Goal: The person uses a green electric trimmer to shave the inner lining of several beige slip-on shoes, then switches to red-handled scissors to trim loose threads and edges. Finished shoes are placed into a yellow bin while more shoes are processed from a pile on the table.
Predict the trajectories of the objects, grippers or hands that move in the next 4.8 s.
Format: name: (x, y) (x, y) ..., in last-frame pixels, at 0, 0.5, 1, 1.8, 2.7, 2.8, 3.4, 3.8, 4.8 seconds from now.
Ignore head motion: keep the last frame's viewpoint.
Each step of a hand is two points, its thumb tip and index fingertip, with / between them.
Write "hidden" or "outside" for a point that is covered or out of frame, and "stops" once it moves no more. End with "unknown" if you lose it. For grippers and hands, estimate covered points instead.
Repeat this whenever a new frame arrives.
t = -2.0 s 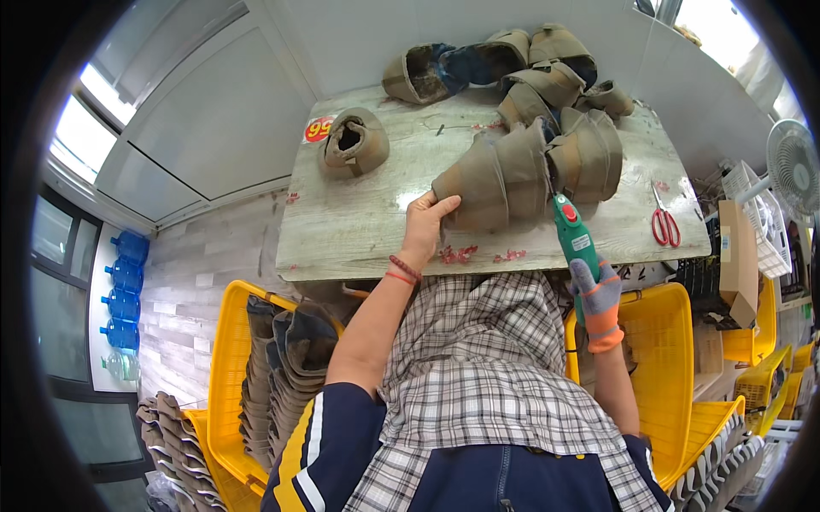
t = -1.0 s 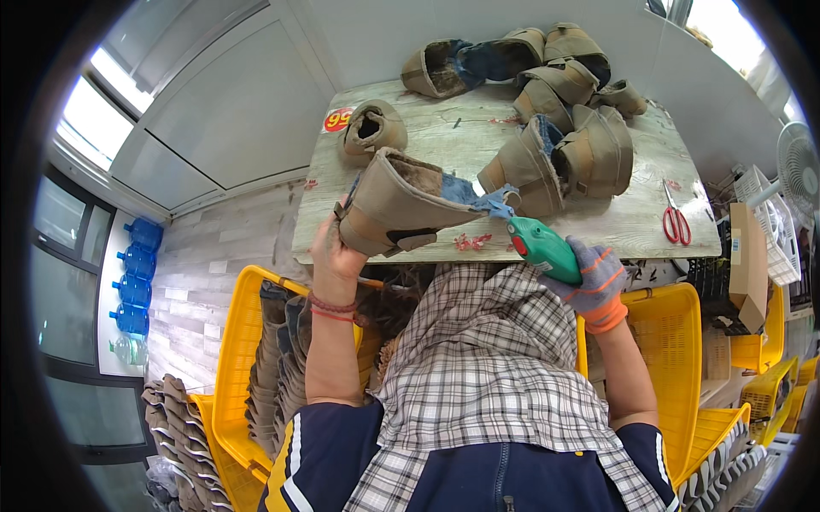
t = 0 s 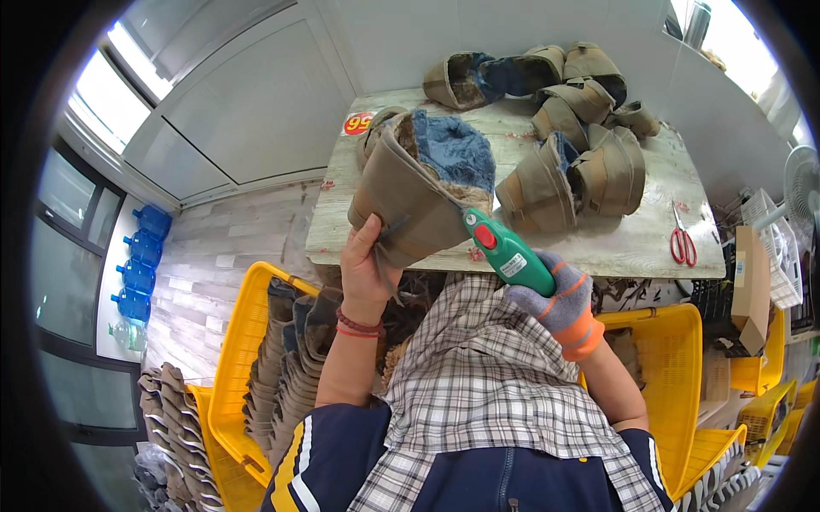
green electric trimmer: (509, 255) (516, 231) (529, 211) (619, 249) (545, 250) (545, 252) (523, 258) (503, 252) (525, 219)
beige fur-lined shoe upper: (416, 189) (418, 168) (459, 197) (485, 132) stops
beige fur-lined shoe upper: (536, 188) (536, 188) (536, 188) (547, 183) (405, 199) (411, 199) (423, 202) (410, 180) (436, 169)
left hand: (369, 216)/(383, 189) (433, 245)/(436, 233) (455, 278)/(471, 260) (527, 207)/(523, 186) (350, 192)/(367, 180) (355, 192)/(373, 182) (368, 199)/(389, 182) (375, 226)/(367, 182) (440, 251)/(451, 235)
right hand: (505, 296)/(526, 258) (512, 267)/(529, 241) (526, 242)/(535, 233) (614, 269)/(614, 269) (543, 279)/(574, 241) (544, 283)/(575, 244) (521, 292)/(552, 249) (498, 293)/(519, 251) (519, 255)/(535, 234)

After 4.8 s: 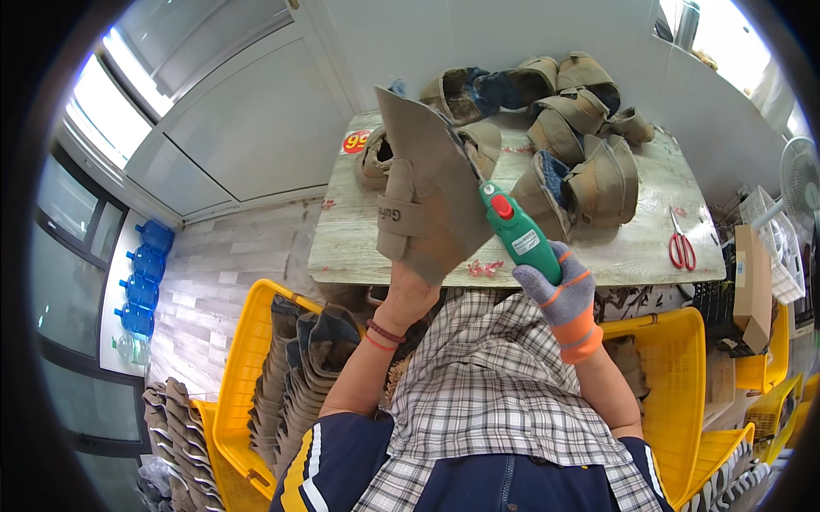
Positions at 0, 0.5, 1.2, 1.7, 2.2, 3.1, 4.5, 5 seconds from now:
green electric trimmer: (519, 234) (579, 199) (628, 250) (563, 268) (555, 266) (529, 240) (564, 251) (551, 262)
beige fur-lined shoe upper: (429, 189) (461, 186) (535, 147) stops
beige fur-lined shoe upper: (543, 196) (543, 196) (529, 183) (437, 201) (453, 203) (453, 182) (479, 194) (485, 198)
left hand: (437, 268)/(448, 252) (452, 256)/(467, 234) (500, 179)/(501, 167) (390, 185)/(402, 180) (410, 186)/(423, 180) (438, 224)/(434, 191) (476, 257)/(479, 237) (479, 253)/(483, 233)
right hand: (514, 270)/(530, 249) (573, 224)/(575, 226) (619, 268)/(629, 260) (559, 295)/(589, 262) (552, 295)/(582, 260) (525, 277)/(543, 250) (561, 279)/(569, 267) (545, 293)/(561, 273)

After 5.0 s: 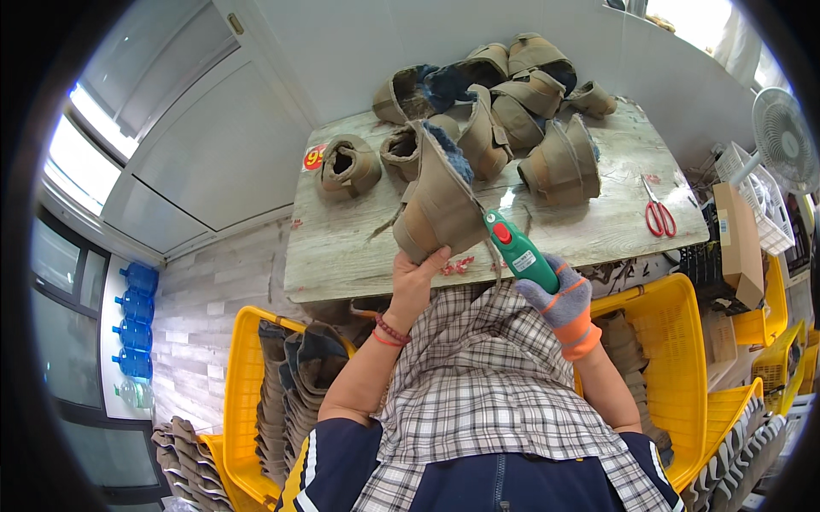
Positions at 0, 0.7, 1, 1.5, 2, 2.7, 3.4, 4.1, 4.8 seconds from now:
green electric trimmer: (519, 252) (566, 218) (617, 241) (626, 235) (551, 237) (533, 248) (520, 236) (547, 206) (655, 231)
beige fur-lined shoe upper: (438, 198) (447, 141) (446, 116) stops
beige fur-lined shoe upper: (557, 164) (557, 164) (557, 164) (566, 152) (411, 178) (430, 194) (436, 171) (460, 162) (504, 88)
left hand: (444, 253)/(445, 232) (447, 201)/(441, 171) (505, 178)/(496, 173) (555, 164)/(556, 150) (354, 161)/(374, 151) (379, 177)/(398, 169) (408, 208)/(407, 172) (455, 251)/(473, 228) (516, 168)/(501, 156)
right hand: (516, 284)/(531, 261) (560, 242)/(563, 236) (610, 257)/(608, 262) (622, 249)/(617, 253) (545, 265)/(572, 232) (530, 281)/(557, 241) (517, 273)/(535, 239) (542, 238)/(548, 229) (655, 248)/(642, 259)

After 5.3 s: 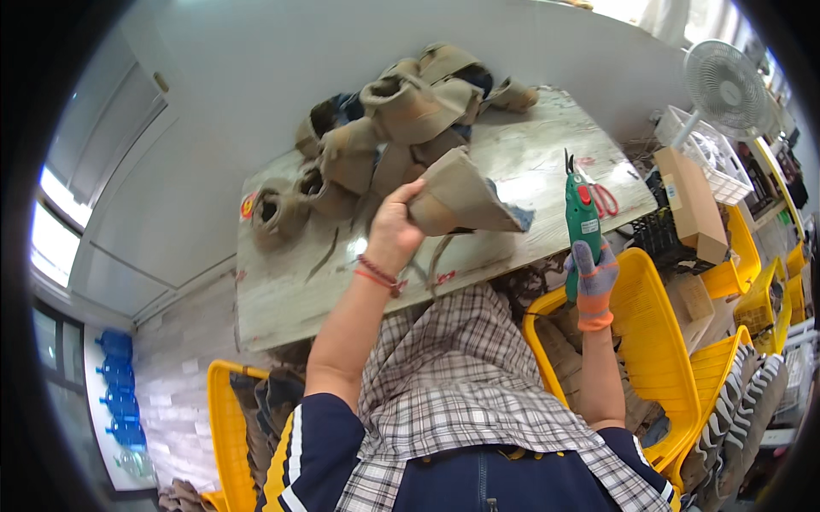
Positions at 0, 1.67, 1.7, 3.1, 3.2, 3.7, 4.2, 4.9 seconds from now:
green electric trimmer: (583, 224) (414, 283) (413, 281) (493, 192) (515, 178) (531, 170) (524, 172) (524, 172)
beige fur-lined shoe upper: (459, 197) (314, 240) (313, 239) (321, 183) (302, 146) stops
bunch of trimmed fabric strips: (429, 262) (429, 262) (429, 262) (429, 262) (429, 262) (409, 264) (408, 306) hidden
left hand: (419, 180)/(433, 176) (290, 282)/(288, 250) (293, 283)/(288, 251) (323, 260)/(314, 236) (307, 208)/(295, 182) (388, 236)/(349, 226) (396, 312)/(402, 308) (310, 351)/(304, 350)
right hand: (579, 243)/(578, 243) (428, 315)/(440, 268) (427, 315)/(438, 268) (488, 210)/(497, 209) (512, 189)/(521, 203) (524, 177)/(542, 167) (534, 209)/(551, 190) (577, 444)/(579, 441)

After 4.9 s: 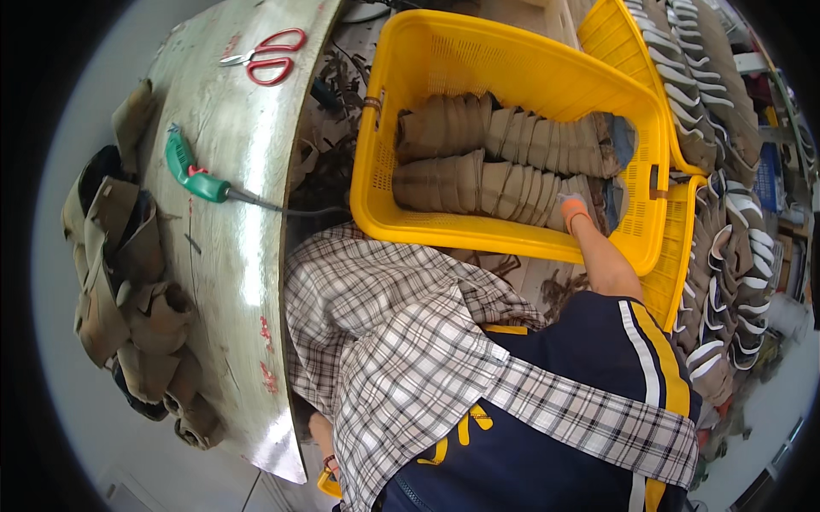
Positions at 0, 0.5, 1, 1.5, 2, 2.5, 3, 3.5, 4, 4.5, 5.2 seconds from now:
green electric trimmer: (190, 169) (190, 169) (190, 169) (190, 169) (190, 169) (190, 169) (190, 169) (190, 169) (219, 161) (221, 123) (215, 370)
nested stack of beige shoe uppers: (532, 196) (540, 206) (526, 207) (518, 208) (499, 191) (503, 191) (531, 155) (165, 280) (161, 321) stops
beige fur-lined shoe upper: hidden hidden hidden hidden hidden hidden hidden hidden (229, 342) (222, 392) (229, 430)
beige fur-lined shoe upper: hidden hidden hidden hidden hidden hidden hidden hidden (249, 380) (245, 431) (264, 459)
left hand: (319, 413)/(318, 415) (305, 402)/(305, 409) (381, 238)/(381, 223) (460, 199)/(441, 171) (422, 185)/(409, 171) (419, 178)/(419, 163) (433, 131)/(428, 112) (219, 391)/(194, 393) (275, 400)/(262, 394) (252, 448)/(243, 436) (265, 482)/(251, 476)
right hand: (566, 208)/(566, 202) (547, 199)/(545, 194) (547, 214)/(537, 209) (567, 218)/(560, 220) (531, 202)/(526, 195) (546, 204)/(543, 195) (631, 176)/(613, 149) (214, 134)/(165, 125) (222, 162)/(224, 139) (245, 121)/(246, 106) (253, 357)/(217, 329)

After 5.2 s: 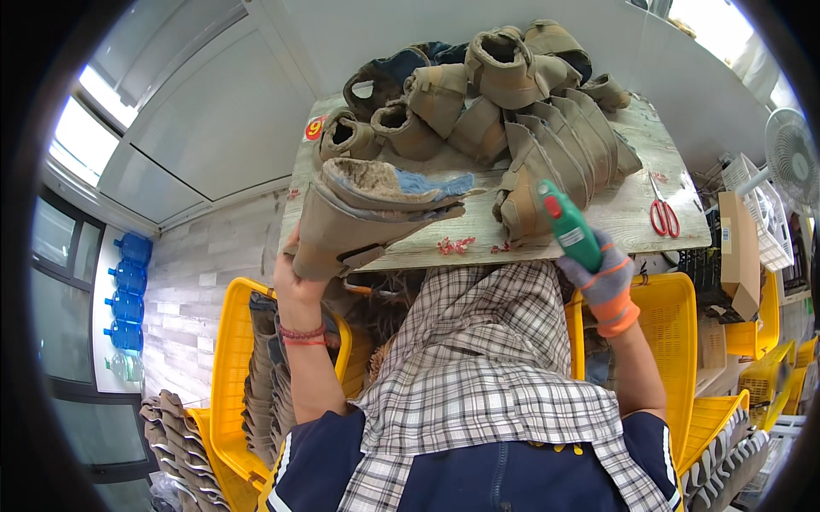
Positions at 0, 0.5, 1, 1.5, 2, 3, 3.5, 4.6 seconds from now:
green electric trimmer: (570, 230) (522, 258) (503, 267) (474, 263) (458, 245) (508, 180) (527, 237) (531, 255)
beige fur-lined shoe upper: (387, 189) (391, 210) (397, 213) (369, 174) (351, 152) (367, 169) stops
beige fur-lined shoe upper: (343, 233) (348, 251) (355, 255) (343, 251) (339, 237) (336, 227) (312, 198) (405, 200)
left hand: (296, 228)/(310, 209) (302, 241)/(317, 223) (305, 245)/(323, 225) (289, 270)/(303, 237) (342, 280)/(323, 247) (352, 278)/(342, 260) (297, 219)/(300, 196) (346, 188)/(364, 174)
right hand: (560, 262)/(582, 230) (529, 290)/(551, 247) (509, 297)/(528, 250) (478, 301)/(498, 248) (459, 294)/(475, 242) (501, 220)/(516, 198) (521, 268)/(539, 244) (528, 282)/(557, 242)

